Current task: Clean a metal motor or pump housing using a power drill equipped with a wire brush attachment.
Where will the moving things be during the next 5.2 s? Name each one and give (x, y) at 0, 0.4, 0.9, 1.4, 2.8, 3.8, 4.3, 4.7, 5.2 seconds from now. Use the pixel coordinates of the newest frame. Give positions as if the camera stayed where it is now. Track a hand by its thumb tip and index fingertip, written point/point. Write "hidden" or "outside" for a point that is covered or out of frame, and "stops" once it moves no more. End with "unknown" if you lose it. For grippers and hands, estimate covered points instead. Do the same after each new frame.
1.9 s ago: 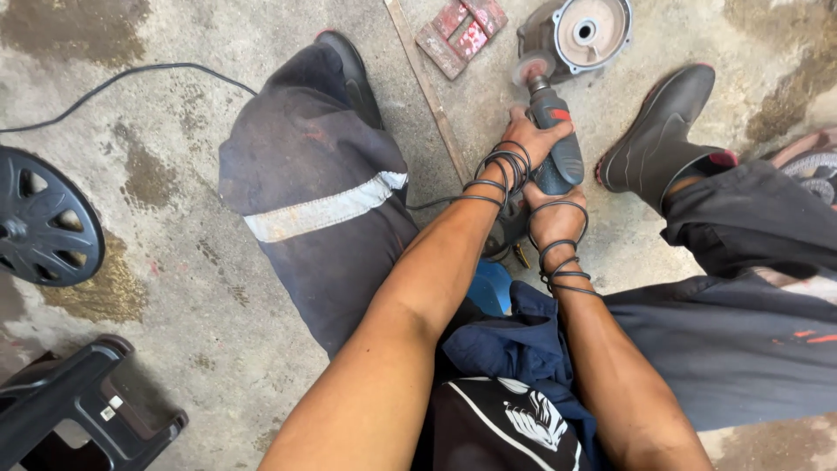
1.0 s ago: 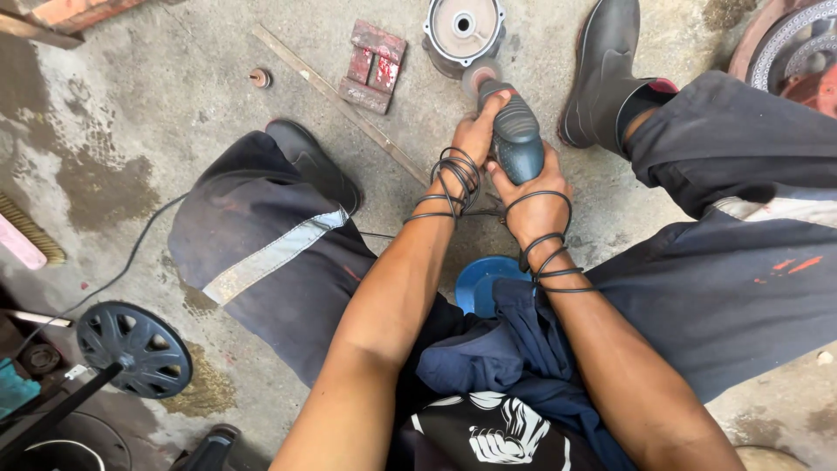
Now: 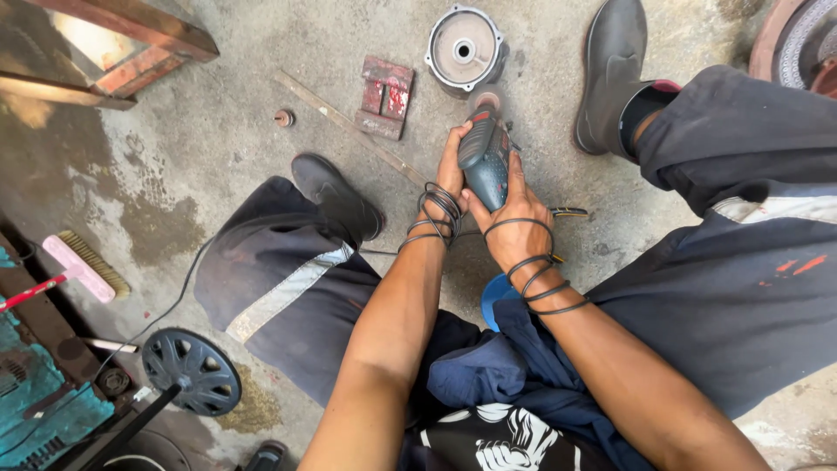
dark blue corded power drill with wire brush: (484, 154) (516, 136) (516, 136) (508, 135) (498, 133) (524, 104) (535, 64) (536, 30) (490, 10)
left hand: (466, 115)/(479, 132) (504, 99)/(513, 122) (500, 108)/(501, 125) (504, 136)/(492, 140) (511, 119)/(491, 135) (519, 128)/(498, 121) (241, 290)/(196, 277) (216, 291)/(205, 280) (235, 398)/(241, 384)
right hand: (467, 195)/(513, 153) (492, 175)/(544, 140) (490, 178)/(546, 137) (498, 194)/(523, 157) (491, 186)/(521, 141) (510, 132)/(544, 115) (525, 96)/(558, 71) (549, 42)/(563, 42) (512, 11)/(527, 17)

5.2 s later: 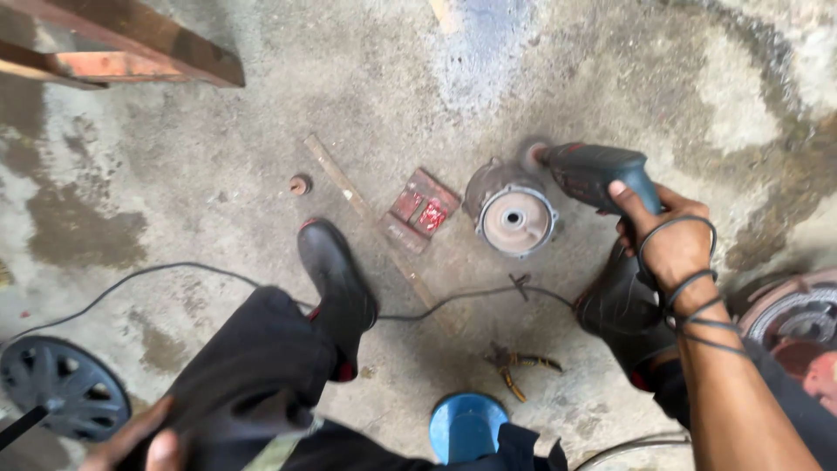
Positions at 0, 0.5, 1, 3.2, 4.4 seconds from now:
dark blue corded power drill with wire brush: (598, 174) (558, 158) (531, 156) (540, 130) (582, 163)
left hand: (161, 426)/(171, 406) (192, 466)/(201, 461) outside (241, 440)/(225, 411) (170, 418)/(150, 401)
right hand: (622, 194)/(627, 196) (574, 184)/(600, 149) (546, 178)/(564, 139) (562, 164)/(591, 116) (623, 194)/(635, 154)

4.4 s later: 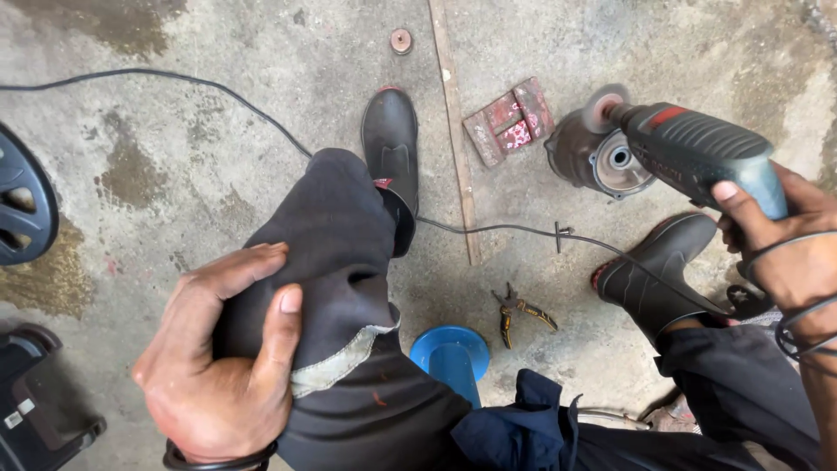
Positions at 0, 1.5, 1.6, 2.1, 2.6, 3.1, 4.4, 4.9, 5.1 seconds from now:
dark blue corded power drill with wire brush: (693, 152) (583, 207) (577, 208) (577, 211) (577, 207) (567, 214) (583, 173) stops
left hand: (291, 294)/(270, 266) (614, 198)/(567, 185) (607, 206)/(562, 190) (602, 206)/(563, 188) (605, 207)/(568, 185) (595, 214)/(560, 194) (611, 169)/(577, 155) stops
right hand: (729, 188)/(744, 158) (547, 262)/(605, 230) (542, 267)/(598, 233) (537, 263)/(596, 236) (538, 263)/(598, 237) (533, 271)/(589, 243) (551, 241)/(597, 203) stops

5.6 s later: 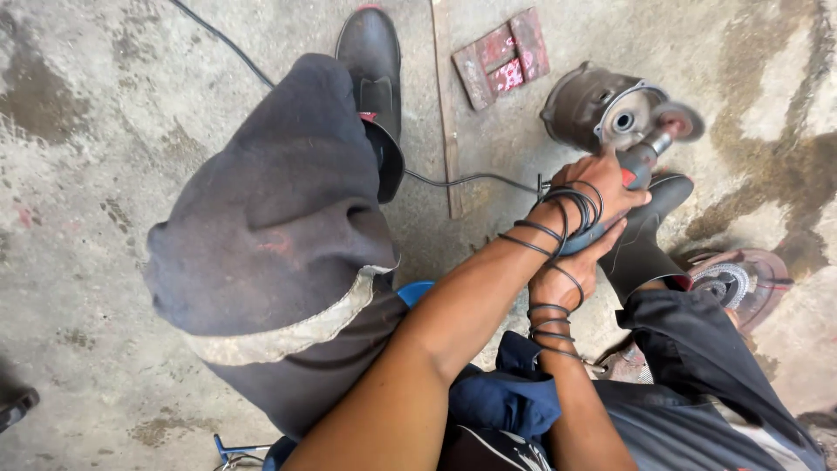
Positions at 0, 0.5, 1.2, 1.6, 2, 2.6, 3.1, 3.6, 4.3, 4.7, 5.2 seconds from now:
dark blue corded power drill with wire brush: (620, 183) (635, 220) (708, 165) (693, 166) (685, 163) (696, 138) (797, 274) (625, 230) (543, 201) (605, 188) (792, 120)
left hand: (645, 190)/(610, 164) (667, 226)/(619, 193) (738, 164)/(701, 156) (715, 170)/(703, 168) (700, 163)/(699, 158) (700, 119)/(696, 132) (830, 309)/(795, 258) (709, 208)/(590, 193) (558, 157)/(515, 159) (625, 182)/(551, 153) (639, 218)/(616, 186)
right hand: (558, 237)/(624, 214) (577, 266)/(654, 252) (701, 220)/(737, 193) (691, 214)/(710, 211) (678, 212)/(714, 193) (710, 169)/(725, 165) (756, 325)/(774, 312) (605, 269)/(644, 247) (546, 254)/(580, 209) (601, 234)/(625, 212) (787, 151)/(787, 160)

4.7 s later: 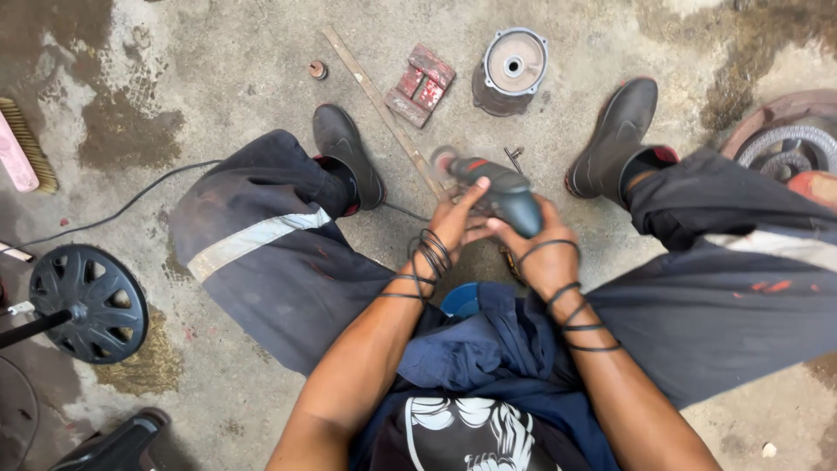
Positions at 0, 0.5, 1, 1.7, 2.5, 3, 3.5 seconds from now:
dark blue corded power drill with wire brush: (494, 188) (586, 72) (572, 61) (549, 179) (468, 207) (452, 203) (462, 213)
left hand: (486, 177)/(464, 186) (529, 196)/(515, 184) (530, 194)/(516, 182) (496, 145)/(537, 160) (464, 175)/(453, 193) (438, 173)/(441, 193) (467, 193)/(440, 203)
right hand: (500, 221)/(530, 199) (599, 92)/(616, 96) (579, 79)/(619, 67) (534, 235)/(589, 208) (472, 262)/(496, 221) outside/(815, 213) (721, 157)/(773, 148)

